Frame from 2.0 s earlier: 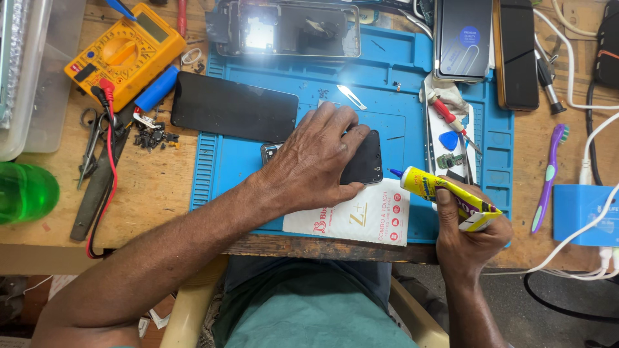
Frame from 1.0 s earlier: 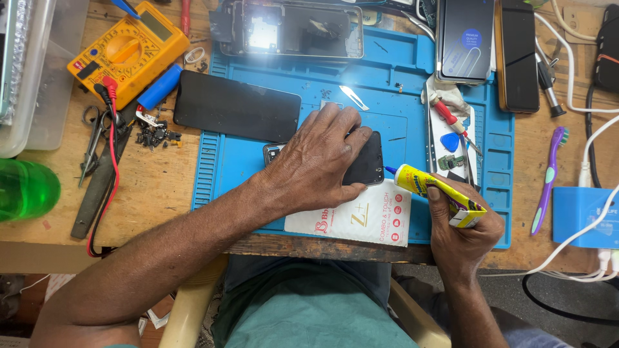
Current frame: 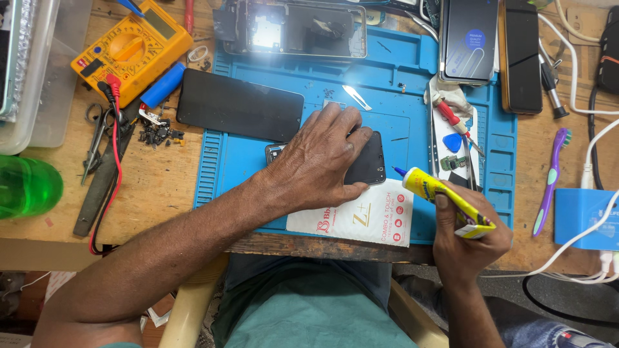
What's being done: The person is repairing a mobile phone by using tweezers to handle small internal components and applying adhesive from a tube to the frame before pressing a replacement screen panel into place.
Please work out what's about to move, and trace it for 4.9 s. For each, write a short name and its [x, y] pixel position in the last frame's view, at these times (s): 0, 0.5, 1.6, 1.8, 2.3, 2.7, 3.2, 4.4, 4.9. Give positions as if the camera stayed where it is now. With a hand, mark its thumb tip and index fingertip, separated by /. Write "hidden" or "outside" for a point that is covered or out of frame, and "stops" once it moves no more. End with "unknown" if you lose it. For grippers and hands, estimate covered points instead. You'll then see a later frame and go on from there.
yellow adhesive tube: [446, 198] [504, 186] [372, 91] [383, 89] [382, 92] [381, 94] [380, 94] hidden outside
small blue tube cap: hidden [351, 118] [477, 40] [459, 48] [457, 55] [452, 59] [452, 58] hidden hidden
black opened phone frame: [357, 163] [336, 167] stops
tiny thin dark strip: [399, 139] [399, 139] [399, 139] [399, 139] [399, 139] [399, 139] [399, 139] [395, 133] [387, 123]
left hand: [364, 191]/[365, 135] [409, 196]/[428, 140] [402, 104]/[383, 87] [407, 106]/[384, 90] [406, 107]/[379, 93] [405, 110]/[380, 96] [401, 111]/[378, 95] outside [384, 126]/[374, 117]
right hand: [440, 192]/[446, 186] [509, 190]/[498, 173] [468, 43]/[472, 27] [448, 57]/[446, 41] [446, 62]/[443, 46] [442, 65]/[437, 51] [440, 65]/[434, 51] [414, 135]/[412, 126] [400, 131]/[403, 123]

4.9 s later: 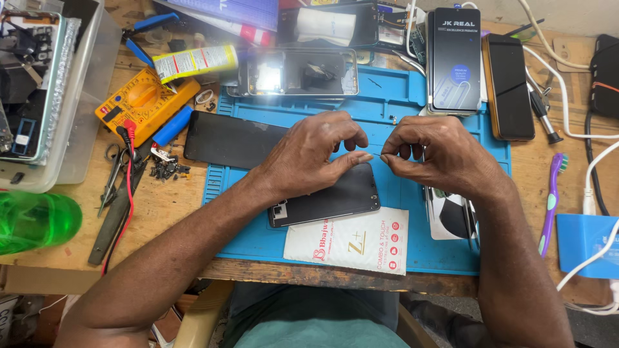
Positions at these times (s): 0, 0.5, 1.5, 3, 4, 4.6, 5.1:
black opened phone frame: [326, 198] [326, 198] [326, 198] [343, 158] [353, 211] [353, 204] [353, 202]
white card with red print: [346, 241] [346, 241] [346, 241] [346, 241] [388, 156] stops
tiny thin dark strip: [376, 155] [378, 147] [390, 169] hidden hidden hidden hidden
left hand: [367, 160]/[359, 151] [363, 144]/[356, 144] [382, 166]/[375, 166] [341, 190]/[337, 119] [369, 213]/[380, 156] stops
right hand: [385, 163]/[387, 155] [392, 151]/[389, 142] [396, 177]/[400, 173] [364, 310]/[367, 301] [406, 182]/[407, 180] [396, 178]/[400, 177] [396, 179]/[400, 180]

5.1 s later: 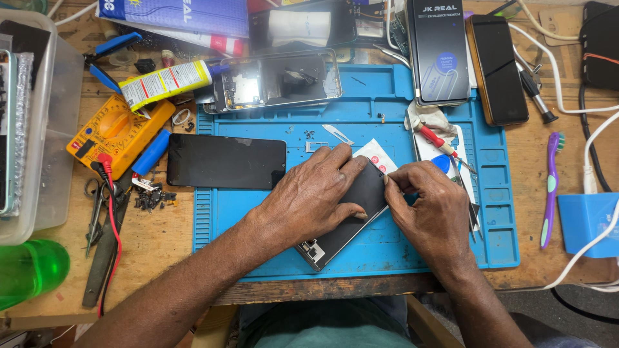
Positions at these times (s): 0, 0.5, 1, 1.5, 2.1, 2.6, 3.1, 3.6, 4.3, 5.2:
left hand: [363, 222]/[363, 161] [361, 220]/[374, 170] stops
right hand: [387, 183]/[391, 184] [386, 183]/[391, 183] [392, 186]/[392, 179] [393, 201]/[391, 182] [395, 191]/[396, 181] [389, 185]/[393, 181] [390, 186]/[394, 182] [387, 188]/[392, 182] [393, 192]/[394, 176] [393, 206]/[385, 182]

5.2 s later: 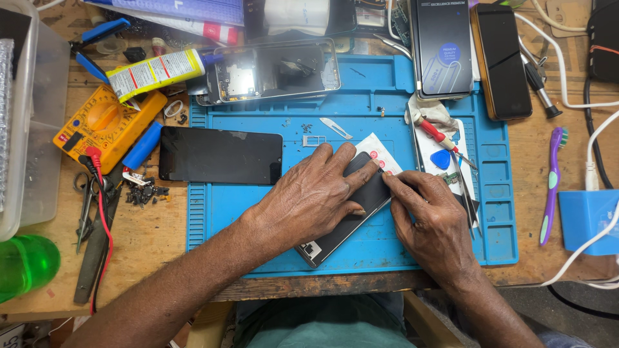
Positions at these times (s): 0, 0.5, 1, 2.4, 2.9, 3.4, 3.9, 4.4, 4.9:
left hand: [360, 217]/[376, 164] [363, 219]/[380, 164] [361, 206]/[375, 168] [359, 201]/[378, 164] stops
right hand: [394, 201]/[386, 177] [396, 199]/[390, 175] [398, 179]/[395, 174] [399, 199]/[391, 175] [400, 189]/[395, 172] [401, 184]/[395, 170] [400, 195]/[390, 176] [401, 201]/[388, 177] [403, 203]/[388, 179]

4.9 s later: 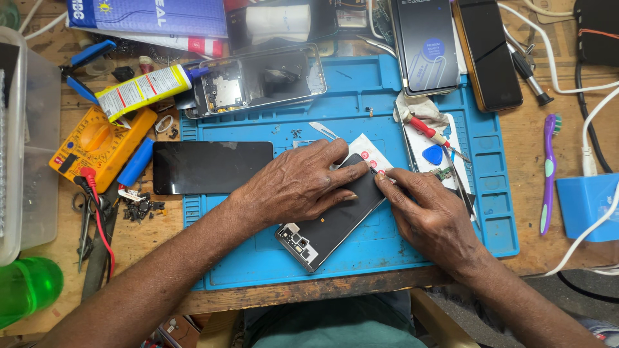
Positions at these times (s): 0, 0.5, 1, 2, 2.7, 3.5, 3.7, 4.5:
long metal tweezers: [406, 144] [406, 144] [406, 144] [406, 144] [406, 149] [497, 184] [474, 188] [459, 196]
left hand: [351, 200]/[366, 167] [350, 201]/[365, 166] [350, 201]/[366, 172] [350, 201]/[369, 170] [352, 199]/[367, 173] [351, 200]/[365, 173] [351, 201]/[364, 173] [351, 205]/[353, 170]
right hand: [396, 200]/[378, 178] [385, 176]/[385, 171] [380, 174]/[385, 171] [391, 167]/[392, 164] [407, 170]/[417, 147] [448, 171]/[476, 166] [421, 182]/[439, 169] [404, 188]/[414, 179]

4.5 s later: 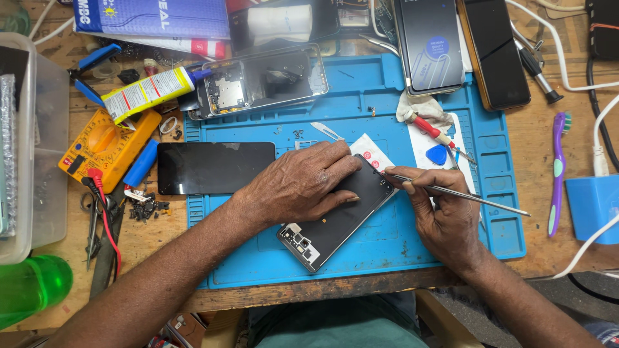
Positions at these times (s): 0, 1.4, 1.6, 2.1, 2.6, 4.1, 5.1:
long metal tweezers: [455, 193] [453, 193] [452, 193] [469, 189] [455, 199] [438, 222] [454, 202]
left hand: [352, 203]/[355, 168] [352, 200]/[369, 171] [352, 200]/[369, 171] [353, 198]/[368, 171] [352, 198]/[368, 171] [354, 204]/[366, 172] [358, 202]/[372, 173]
right hand: [406, 185]/[416, 176] [405, 186]/[416, 176] [404, 186]/[414, 177] [416, 183]/[431, 174] [406, 190]/[420, 181] [397, 199]/[413, 194] [406, 190]/[421, 181]

